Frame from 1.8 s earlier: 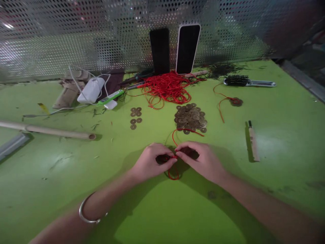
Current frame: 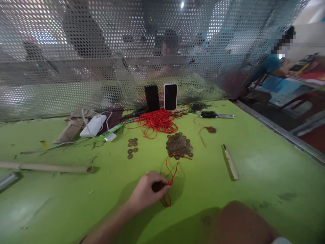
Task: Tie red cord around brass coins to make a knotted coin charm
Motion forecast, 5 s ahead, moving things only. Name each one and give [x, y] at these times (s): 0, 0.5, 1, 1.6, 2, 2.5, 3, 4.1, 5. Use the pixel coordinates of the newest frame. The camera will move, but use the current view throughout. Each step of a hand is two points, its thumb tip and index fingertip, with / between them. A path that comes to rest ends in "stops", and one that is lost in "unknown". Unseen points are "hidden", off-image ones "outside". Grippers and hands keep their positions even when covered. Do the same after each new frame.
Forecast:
brass coin charm with red cord: [163, 186] [162, 186] [165, 187] [164, 189] [164, 189] [165, 189] [167, 192] [165, 182] [164, 182]
left hand: [168, 186]/[168, 188] [169, 185]/[170, 186] [172, 188]/[172, 190] [173, 189]/[172, 191] [173, 190]/[173, 192] [173, 190]/[172, 194] [174, 195]/[174, 196] [170, 183]/[170, 183] [170, 183]/[170, 180]

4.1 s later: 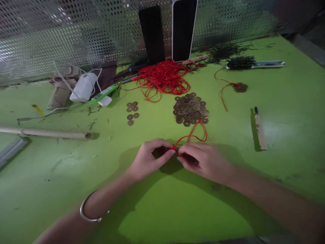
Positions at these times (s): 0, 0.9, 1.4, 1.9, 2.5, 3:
right hand: [180, 157]/[179, 158] [187, 162]/[186, 166] [189, 165]/[186, 168] [178, 147]/[179, 150] [179, 148]/[176, 148] [178, 151]/[177, 152]

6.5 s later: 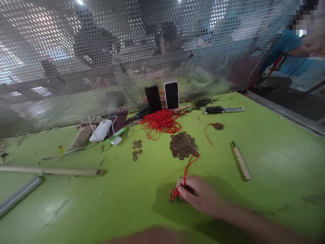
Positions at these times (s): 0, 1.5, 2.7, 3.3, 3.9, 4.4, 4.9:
brass coin charm with red cord: [176, 195] [174, 197] [171, 185] [173, 184] [173, 184] [174, 186] [173, 191]
left hand: outside/[188, 239] [176, 191]/[178, 194] [180, 186]/[182, 186] [178, 183]/[181, 182] [177, 183]/[181, 181] [179, 186]/[181, 186] [180, 192]/[183, 192]
right hand: [178, 187]/[182, 198] [182, 190]/[177, 194] [215, 191]/[209, 188] [186, 211]/[181, 212] [191, 208]/[185, 208] [185, 211]/[180, 212] [186, 188]/[178, 186]

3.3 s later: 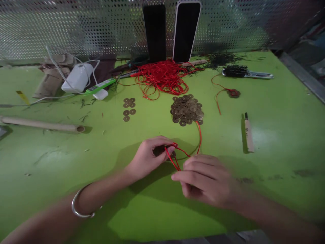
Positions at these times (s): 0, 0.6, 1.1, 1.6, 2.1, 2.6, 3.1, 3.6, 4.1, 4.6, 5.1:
brass coin charm with red cord: [169, 150] [169, 150] [169, 152] [167, 157] [167, 157] stops
left hand: [175, 149]/[177, 148] [173, 149]/[177, 148] [175, 152]/[177, 152] [175, 158]/[178, 158] [176, 159]/[177, 160] [175, 161]/[177, 162] [175, 161]/[176, 163] stops
right hand: [182, 177]/[175, 178] [187, 175]/[181, 174] [179, 176]/[173, 176] [184, 155]/[175, 153] [181, 155]/[177, 154] [182, 152]/[180, 153] [181, 154]/[178, 153] [182, 155]/[175, 152] [183, 152]/[176, 146] [182, 154]/[178, 154] [182, 156]/[176, 154]

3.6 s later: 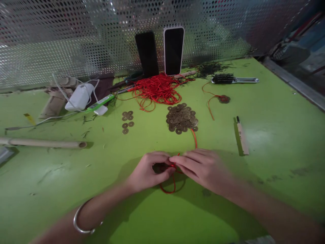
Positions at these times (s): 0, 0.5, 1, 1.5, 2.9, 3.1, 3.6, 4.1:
right hand: [180, 163]/[173, 160] [180, 161]/[173, 155] [180, 163]/[176, 162] [179, 164]/[174, 162] [179, 162]/[174, 160] [178, 163]/[173, 160] [184, 156]/[178, 154] [180, 161]/[177, 160]

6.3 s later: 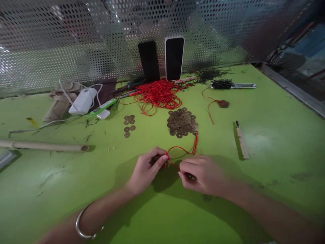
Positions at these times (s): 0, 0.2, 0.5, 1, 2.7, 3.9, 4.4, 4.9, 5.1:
brass coin charm with red cord: [162, 160] [163, 160] [160, 157] [165, 166] hidden [154, 156] [160, 167] [165, 173] [160, 168]
left hand: [167, 157]/[169, 159] [170, 160]/[170, 158] [168, 157]/[168, 156] [173, 166]/[175, 166] unknown
right hand: [182, 171]/[187, 179] [183, 171]/[188, 178] [183, 170]/[187, 177] [173, 157]/[178, 165] unknown

